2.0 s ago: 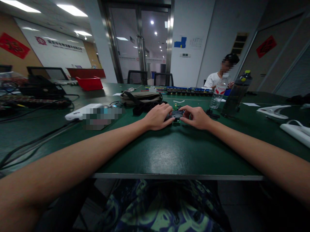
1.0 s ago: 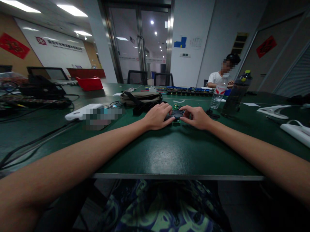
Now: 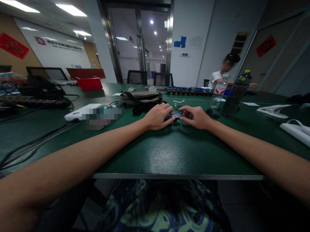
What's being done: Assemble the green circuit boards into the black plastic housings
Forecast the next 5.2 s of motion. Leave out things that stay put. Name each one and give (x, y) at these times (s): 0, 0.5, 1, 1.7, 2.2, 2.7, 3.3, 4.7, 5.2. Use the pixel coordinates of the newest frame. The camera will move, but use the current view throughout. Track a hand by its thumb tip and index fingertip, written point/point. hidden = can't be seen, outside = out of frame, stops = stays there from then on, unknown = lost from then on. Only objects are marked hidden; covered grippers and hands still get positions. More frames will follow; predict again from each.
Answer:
left hand: (175, 119)/(172, 115) (174, 119)/(172, 115) (172, 115)/(172, 115) (172, 115)/(171, 116) (172, 115)/(171, 115) (173, 115)/(171, 114) (173, 115)/(172, 114) (175, 118)/(175, 109) (175, 118)/(175, 110)
right hand: (180, 119)/(177, 113) (180, 119)/(178, 113) (180, 118)/(179, 113) (180, 119)/(179, 114) (181, 119)/(179, 114) (181, 119)/(179, 114) (181, 118)/(179, 114) (183, 113)/(184, 117) (182, 114)/(184, 117)

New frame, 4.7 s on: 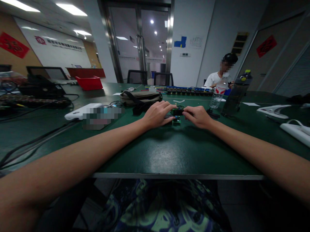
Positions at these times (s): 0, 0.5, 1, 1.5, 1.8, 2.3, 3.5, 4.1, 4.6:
left hand: (175, 118)/(176, 109) (176, 118)/(175, 110) (175, 118)/(174, 111) (175, 119)/(175, 112) (175, 119)/(174, 112) (175, 119)/(174, 112) (175, 124)/(175, 111) (174, 123)/(174, 113) (173, 124)/(173, 117)
right hand: (183, 113)/(184, 117) (182, 114)/(184, 117) (181, 118)/(179, 111) stops

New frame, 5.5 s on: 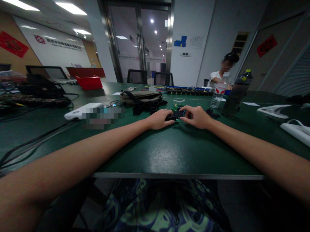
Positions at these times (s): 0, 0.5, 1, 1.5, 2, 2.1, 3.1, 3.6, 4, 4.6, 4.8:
left hand: (174, 123)/(172, 119) (173, 123)/(172, 118) (176, 120)/(174, 114) (176, 119)/(174, 115) (176, 120)/(173, 115) (176, 120)/(173, 115) (176, 121)/(174, 116) (174, 116)/(173, 116) stops
right hand: (181, 119)/(179, 113) (181, 119)/(178, 113) (181, 119)/(178, 113) (181, 119)/(179, 113) (182, 118)/(179, 113) (183, 117)/(180, 113) (183, 114)/(183, 117) stops

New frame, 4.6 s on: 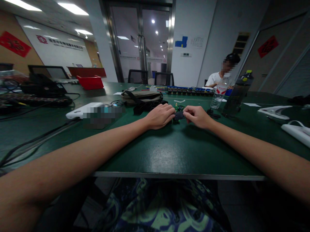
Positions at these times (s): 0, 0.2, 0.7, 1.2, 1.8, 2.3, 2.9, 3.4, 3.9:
left hand: (175, 116)/(173, 117) (175, 116)/(172, 116) (174, 115)/(172, 116) (174, 115)/(172, 116) (174, 115)/(172, 116) (174, 115)/(172, 116) (174, 115)/(171, 116) (174, 115)/(171, 116) (166, 104)/(164, 104)

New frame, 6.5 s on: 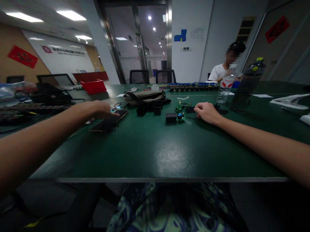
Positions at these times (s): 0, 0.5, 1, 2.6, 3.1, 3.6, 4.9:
flat black plastic cover: (191, 110) (190, 111) (190, 111) (190, 111) (189, 111) (189, 107) (180, 109)
smartphone: (110, 121) (113, 122) (118, 121) (108, 109) (112, 121) (115, 121) (115, 121)
left hand: (125, 112)/(109, 111) (120, 123)/(108, 124) (127, 117)/(114, 119) (104, 111)/(114, 108) (110, 109)/(110, 118) (143, 99)/(140, 100) (181, 114)/(179, 108)
right hand: (195, 109)/(197, 115) (195, 111)/(197, 117) (195, 111)/(197, 116) (194, 111)/(197, 116) (193, 111)/(196, 116) (192, 107)/(195, 112) (183, 108)/(186, 113)

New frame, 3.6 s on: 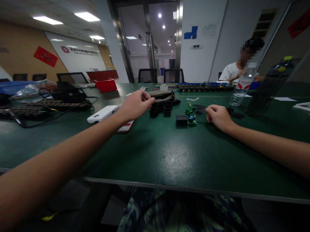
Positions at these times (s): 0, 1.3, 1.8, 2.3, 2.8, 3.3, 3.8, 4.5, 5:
flat black plastic cover: (201, 109) (192, 111) (195, 111) (193, 114) (195, 113) (200, 114) hidden hidden hidden
black plastic box housing: (182, 121) hidden hidden hidden hidden (184, 119) (182, 118) (179, 108) (181, 112)
left hand: (155, 100)/(151, 101) (193, 116)/(191, 110) (193, 116)/(191, 110) (193, 119)/(188, 114) (196, 119)/(188, 114) (191, 123)/(188, 118) (188, 123)/(186, 118) (180, 115)/(180, 107) (181, 118)/(183, 110)
right hand: (205, 109)/(208, 115) (196, 110)/(198, 115) (199, 110)/(200, 115) (198, 113)/(200, 117) (201, 113)/(203, 118) (203, 111)/(209, 116) (199, 117)/(203, 120) (193, 122)/(187, 117) (196, 119)/(193, 111)

